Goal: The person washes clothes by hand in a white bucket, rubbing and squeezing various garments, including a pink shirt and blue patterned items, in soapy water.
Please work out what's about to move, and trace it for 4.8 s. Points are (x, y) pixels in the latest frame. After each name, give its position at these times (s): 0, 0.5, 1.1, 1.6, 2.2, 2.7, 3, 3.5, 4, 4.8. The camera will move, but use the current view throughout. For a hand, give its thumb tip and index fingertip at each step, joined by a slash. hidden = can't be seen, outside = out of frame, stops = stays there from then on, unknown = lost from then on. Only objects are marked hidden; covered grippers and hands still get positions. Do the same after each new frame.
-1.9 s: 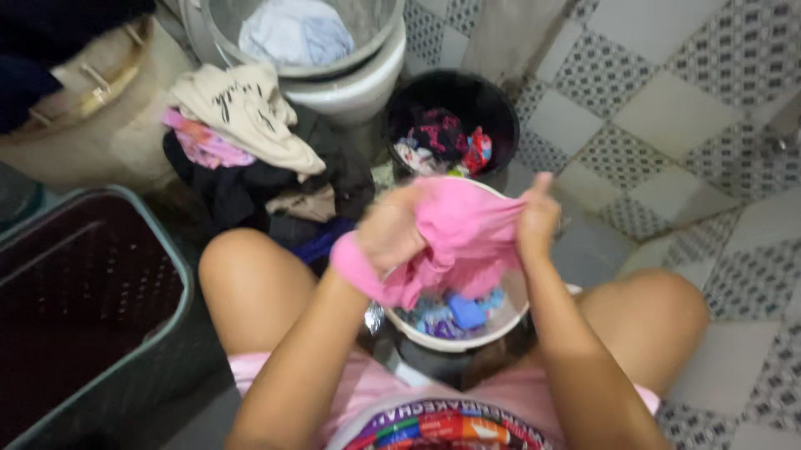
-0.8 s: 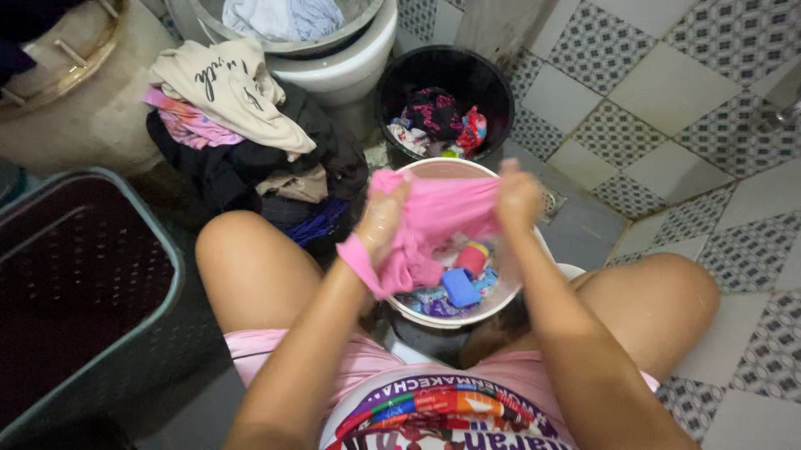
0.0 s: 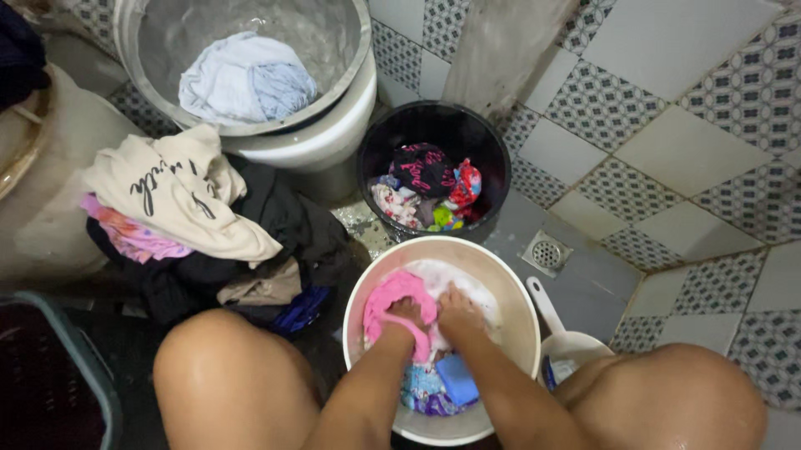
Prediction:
pink shirt: (400, 306) (407, 291) (429, 343) (392, 317) (421, 346) (440, 338) (466, 349) (411, 343) (410, 362) (444, 348)
left hand: (430, 317)/(418, 293) (386, 238)/(406, 239) (434, 296)/(441, 295) (351, 276)/(388, 275) (425, 280)/(441, 296) (449, 309)/(457, 324) (414, 406)/(430, 392) (429, 326)/(436, 315) (406, 320)/(427, 318) (423, 295)/(452, 302)
right hand: (441, 305)/(443, 288) (448, 295)/(451, 277) (443, 297)/(447, 296) (445, 313)/(444, 299) (452, 292)/(449, 277) (476, 293)/(479, 282) (511, 275)/(509, 271) (413, 362)/(422, 330) (443, 371)/(435, 346) (408, 321)/(415, 330)

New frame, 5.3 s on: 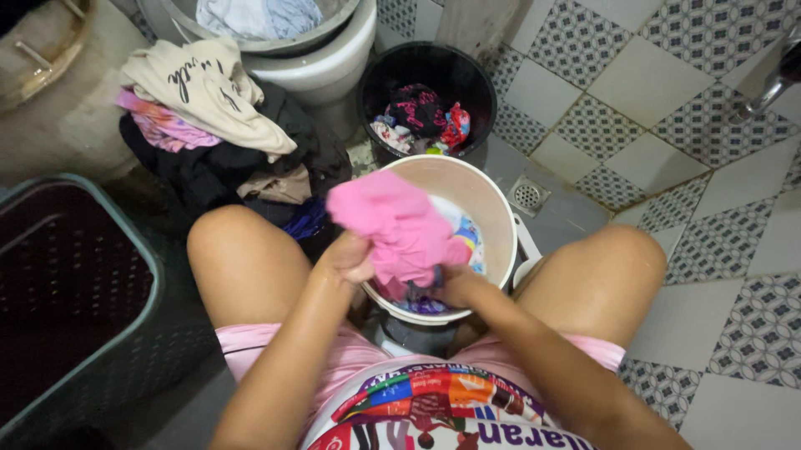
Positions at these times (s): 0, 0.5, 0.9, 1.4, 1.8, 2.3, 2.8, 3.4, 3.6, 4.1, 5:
pink shirt: (396, 228) (393, 241) (404, 250) (405, 253) (397, 254) (400, 243) (402, 255) (402, 246) (414, 248) (400, 240) (429, 240)
blue soap bar: hidden (449, 266) (444, 212) (437, 226) (413, 224) (465, 222) (456, 277) stops
left hand: (393, 213)/(406, 206) (402, 206)/(415, 203) (424, 205)/(435, 200) (419, 204)/(430, 200) (411, 207)/(424, 203) (405, 195)/(422, 195) (414, 208)/(429, 208) (416, 197)/(433, 201) (423, 200)/(439, 205) (421, 199)/(438, 206) (382, 213)/(403, 222)
right hand: (438, 294)/(437, 283) (451, 281)/(447, 259) (426, 205)/(428, 202) (427, 220)/(424, 216) (411, 227)/(407, 216) (458, 217)/(459, 215) (423, 202)/(416, 205) (422, 201)/(425, 200) (427, 179)/(435, 182) (430, 200)/(427, 193) (471, 197)/(469, 196)

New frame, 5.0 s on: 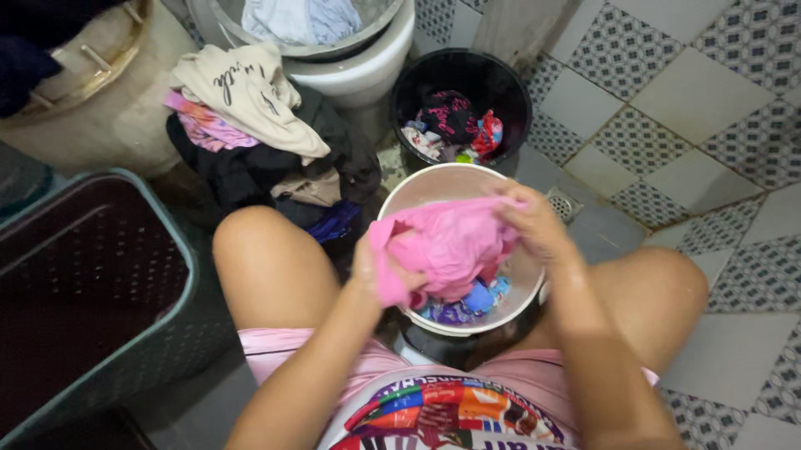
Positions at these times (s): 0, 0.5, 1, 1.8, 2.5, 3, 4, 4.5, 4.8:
pink shirt: (444, 246) (445, 241) (430, 216) (420, 234) (435, 244) (429, 197) (441, 216) (411, 205) (432, 243)
left hand: (398, 218)/(419, 227) (417, 207)/(437, 214) (447, 204)/(439, 229) (435, 214)/(434, 222) (425, 197)/(432, 199) (354, 148)/(412, 151) (425, 176)/(442, 182) (347, 152)/(408, 153) (439, 190)/(449, 194)
right hand: (489, 204)/(488, 203) (423, 215)/(430, 217) (464, 194)/(468, 198) (455, 188)/(451, 187) (430, 184)/(434, 185) (493, 161)/(494, 161) (473, 176)/(479, 183) (454, 207)/(452, 196) (438, 189)/(445, 183)

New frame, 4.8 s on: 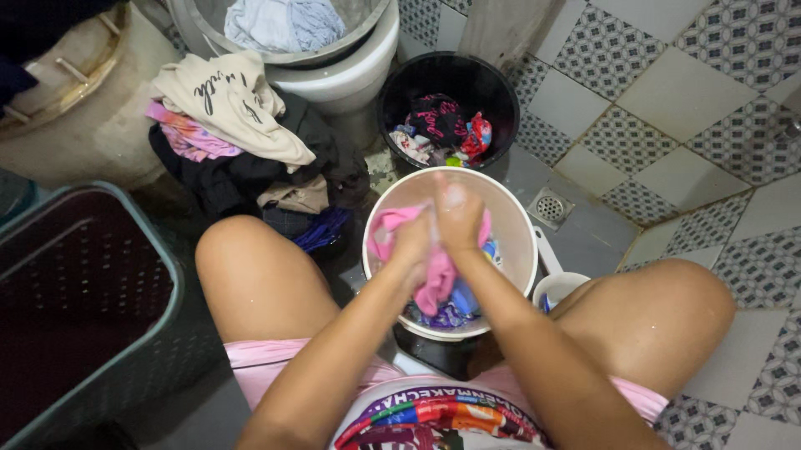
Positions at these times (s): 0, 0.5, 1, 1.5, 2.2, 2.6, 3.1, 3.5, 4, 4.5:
pink shirt: (425, 256) (430, 207) (409, 236) (405, 222) (444, 222) (420, 195) (399, 245) (390, 249) (396, 249) (405, 268)
blue soap bar: (463, 297) (463, 297) (452, 286) (452, 228) (486, 199) (465, 225) (407, 222) (392, 218) (456, 304) (456, 304)
left hand: (430, 204)/(440, 207) (388, 192)/(408, 188) (395, 226)/(400, 227) (398, 216)/(406, 233) (441, 242)/(443, 239) (441, 218)/(448, 216) (415, 199)/(425, 197) (391, 206)/(398, 195) (409, 198)/(420, 182) (427, 213)/(440, 204)
right hand: (430, 202)/(437, 196) (502, 165)/(506, 177) (447, 284)/(455, 279) (448, 235)/(453, 234) (471, 199)/(474, 194) (445, 236)/(436, 214) (399, 235)/(407, 210) (395, 216)/(408, 194) (440, 247)/(454, 243) (438, 214)/(434, 202)

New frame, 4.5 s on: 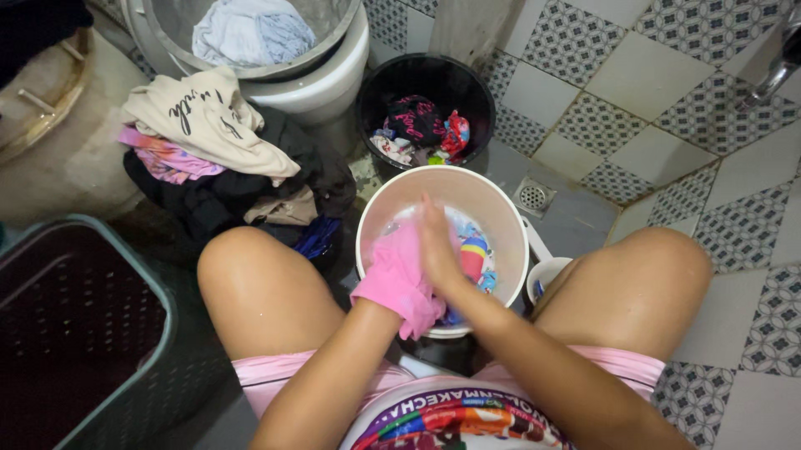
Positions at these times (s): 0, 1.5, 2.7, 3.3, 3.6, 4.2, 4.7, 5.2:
pink shirt: (400, 273) (409, 225) (396, 225) (425, 239) (410, 278) (413, 250) (413, 267) (411, 242)
left hand: (418, 216)/(430, 206) (362, 199)/(397, 187) (377, 192)/(400, 178) (420, 242)/(433, 237) (414, 219)/(422, 215) (402, 222)/(423, 223) (410, 205)/(425, 209) (405, 217)/(405, 205)
right hand: (428, 216)/(423, 205) (462, 203)/(464, 207) (443, 214)/(433, 203) (415, 182)/(447, 189) (390, 175)/(407, 194) (465, 160)/(456, 176) (392, 187)/(400, 202) (427, 212)/(424, 199)

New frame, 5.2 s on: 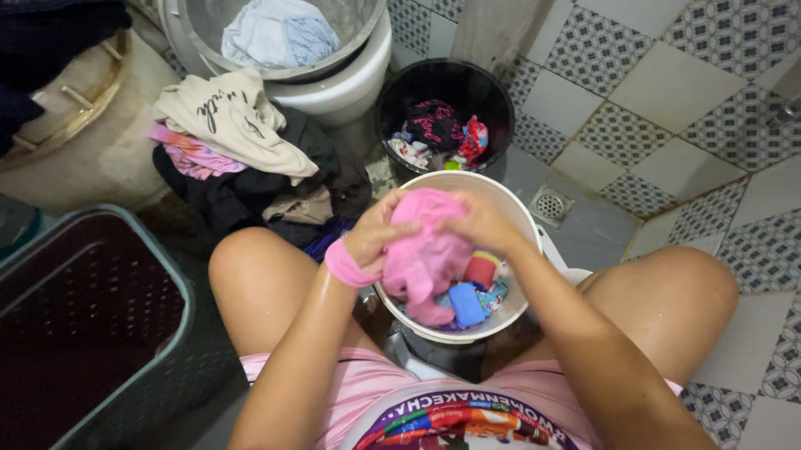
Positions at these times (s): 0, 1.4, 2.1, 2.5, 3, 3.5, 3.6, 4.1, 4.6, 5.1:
pink shirt: (422, 250) (413, 236) (422, 228) (420, 237) (417, 248) (421, 215) (418, 217) (430, 238) (435, 237) (406, 248)
left hand: (416, 225)/(417, 213) (412, 193)/(429, 194) (410, 204)/(434, 197) (397, 199)/(423, 195) (421, 201)/(436, 205) (348, 161)/(427, 160) (339, 161)/(410, 153) (410, 186)/(446, 196) (371, 187)/(425, 186) (411, 203)/(436, 209)
right hand: (439, 222)/(438, 208) (418, 217)/(419, 206) (477, 190)/(466, 194) (433, 217)/(430, 213) (434, 191)/(440, 206) (455, 205)/(450, 195) (450, 214)/(451, 205) (422, 201)/(428, 206) (474, 192)/(457, 173) (433, 181)/(433, 184)

